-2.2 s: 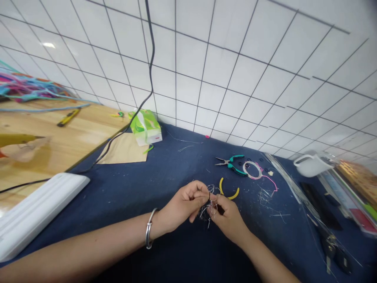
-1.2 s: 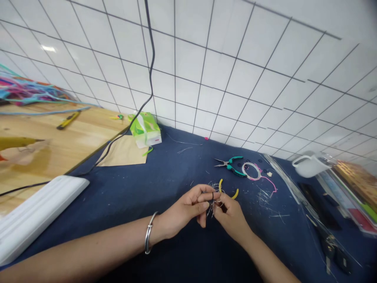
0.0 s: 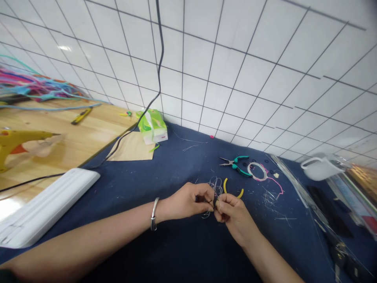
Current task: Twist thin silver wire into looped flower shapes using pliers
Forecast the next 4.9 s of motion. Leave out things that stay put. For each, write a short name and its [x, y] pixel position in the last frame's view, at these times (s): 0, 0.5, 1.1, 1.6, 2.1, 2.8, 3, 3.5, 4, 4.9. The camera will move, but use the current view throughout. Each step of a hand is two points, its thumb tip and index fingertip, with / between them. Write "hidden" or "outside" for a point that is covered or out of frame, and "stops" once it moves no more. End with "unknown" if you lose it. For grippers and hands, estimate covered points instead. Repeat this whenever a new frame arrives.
looped silver wire flower: [213, 197] [213, 186] [210, 186] [213, 187] [215, 206] [214, 215] [214, 216] [213, 218] [211, 223] [215, 226]
left hand: [213, 207]/[213, 204] [214, 197]/[212, 196] [207, 195]/[210, 192] [208, 195]/[208, 190] [206, 203]/[212, 203] [211, 203]/[211, 208] [211, 205]/[213, 209] [208, 205]/[213, 207] [208, 208]/[212, 212] [210, 211]/[211, 217]
right hand: [217, 203]/[219, 208] [219, 199]/[215, 199] [213, 207]/[210, 195] [223, 206]/[217, 203] [223, 203]/[217, 198] [222, 206]/[217, 209] [222, 208]/[218, 213] [224, 209]/[220, 215] [221, 212]/[219, 217] [219, 212]/[216, 215]

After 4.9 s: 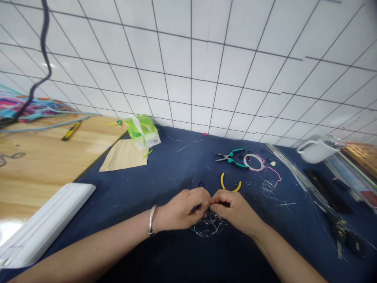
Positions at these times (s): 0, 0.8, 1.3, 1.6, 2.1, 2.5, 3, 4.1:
looped silver wire flower: [209, 220] [206, 207] [205, 205] [205, 206] [208, 209] [210, 207] stops
left hand: [204, 206]/[204, 212] [203, 194]/[201, 196] [202, 197]/[200, 200] [201, 199]/[202, 202] [203, 200]/[204, 201] [204, 205]/[206, 204] [202, 204]/[205, 204] [209, 205]/[209, 208]
right hand: [213, 206]/[210, 209] [223, 196]/[222, 202] [210, 205]/[204, 204] [208, 204]/[206, 205] [211, 207]/[213, 211] [215, 205]/[218, 207] [215, 204]/[217, 203] [215, 205]/[211, 207]

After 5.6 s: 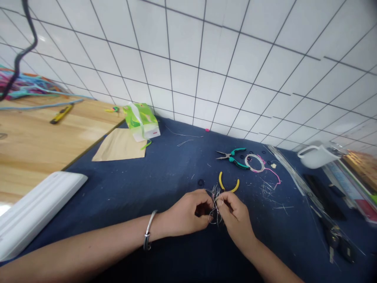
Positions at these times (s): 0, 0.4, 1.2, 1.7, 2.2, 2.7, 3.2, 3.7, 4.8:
looped silver wire flower: [216, 208] [217, 210] [216, 205] [214, 204] [213, 203] [210, 192] [215, 196] stops
left hand: [208, 216]/[213, 212] [207, 213]/[210, 214] [206, 207]/[212, 210] [208, 203]/[213, 205] [207, 201]/[208, 205] [201, 185]/[200, 187] [203, 187]/[200, 191] [207, 194]/[207, 198] [213, 204]/[221, 204]
right hand: [220, 202]/[218, 206] [225, 199]/[222, 204] [216, 204]/[215, 208] [215, 204]/[214, 209] [214, 204]/[214, 208] [222, 195]/[222, 200] [229, 192]/[230, 197] [217, 203]/[222, 208] [229, 200]/[225, 191]

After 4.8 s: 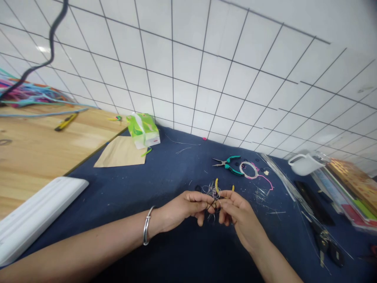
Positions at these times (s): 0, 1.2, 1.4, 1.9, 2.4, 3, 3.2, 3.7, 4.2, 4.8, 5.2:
looped silver wire flower: [212, 200] [209, 192] [209, 190] [211, 196] [209, 198] [203, 190] [204, 190] [211, 194] [209, 189] [210, 184] [211, 184]
left hand: [209, 205]/[217, 206] [211, 203]/[214, 203] [210, 200]/[216, 203] [210, 200]/[214, 203] [209, 203]/[212, 204] [212, 211]/[223, 204] [212, 212]/[223, 203] [207, 218]/[219, 207] [208, 202]/[209, 205] [206, 196]/[208, 201] [207, 194]/[209, 198]
right hand: [224, 202]/[220, 194] [215, 200]/[218, 193] [215, 201]/[217, 194] [216, 204]/[217, 196] [215, 204]/[219, 195] [214, 204]/[219, 192] [215, 204]/[218, 194] [222, 199]/[224, 194] [217, 202]/[218, 195] [215, 201]/[215, 189] [215, 200]/[214, 188]

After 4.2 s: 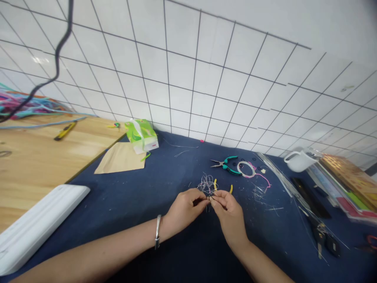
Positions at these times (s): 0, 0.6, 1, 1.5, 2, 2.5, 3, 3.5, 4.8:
looped silver wire flower: [207, 189] [208, 184] [208, 183] [212, 186] [212, 190] [215, 195] [213, 198] [210, 200] [209, 208]
left hand: [207, 201]/[207, 204] [204, 196]/[206, 200] [205, 193]/[208, 197] [206, 190]/[205, 192] [210, 201]/[211, 201] [203, 202]/[205, 204] [206, 200]/[207, 200] stops
right hand: [214, 200]/[215, 193] [213, 199]/[213, 188] [213, 198]/[212, 187] [218, 194]/[216, 189] [219, 197]/[216, 197] [218, 197]/[218, 202] [216, 207]/[221, 191] [214, 206]/[211, 204] [215, 210]/[211, 210]

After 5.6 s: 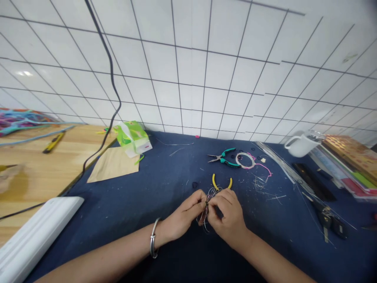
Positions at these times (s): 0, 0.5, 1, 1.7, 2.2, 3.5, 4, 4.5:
looped silver wire flower: [207, 208] [207, 204] [209, 199] [214, 195] [217, 196] [214, 200] [202, 206] [200, 211]
left hand: [208, 202]/[206, 209] [207, 201]/[205, 206] [208, 202]/[206, 208] [212, 219]/[213, 217] [213, 226]/[214, 222] [206, 263]/[223, 221] [202, 262]/[220, 230] unknown
right hand: [214, 204]/[212, 210] [215, 203]/[212, 204] [211, 208]/[208, 202] [212, 211]/[211, 211] [214, 210]/[211, 209] [211, 214]/[206, 216] [198, 220]/[194, 222] [196, 225]/[196, 227]

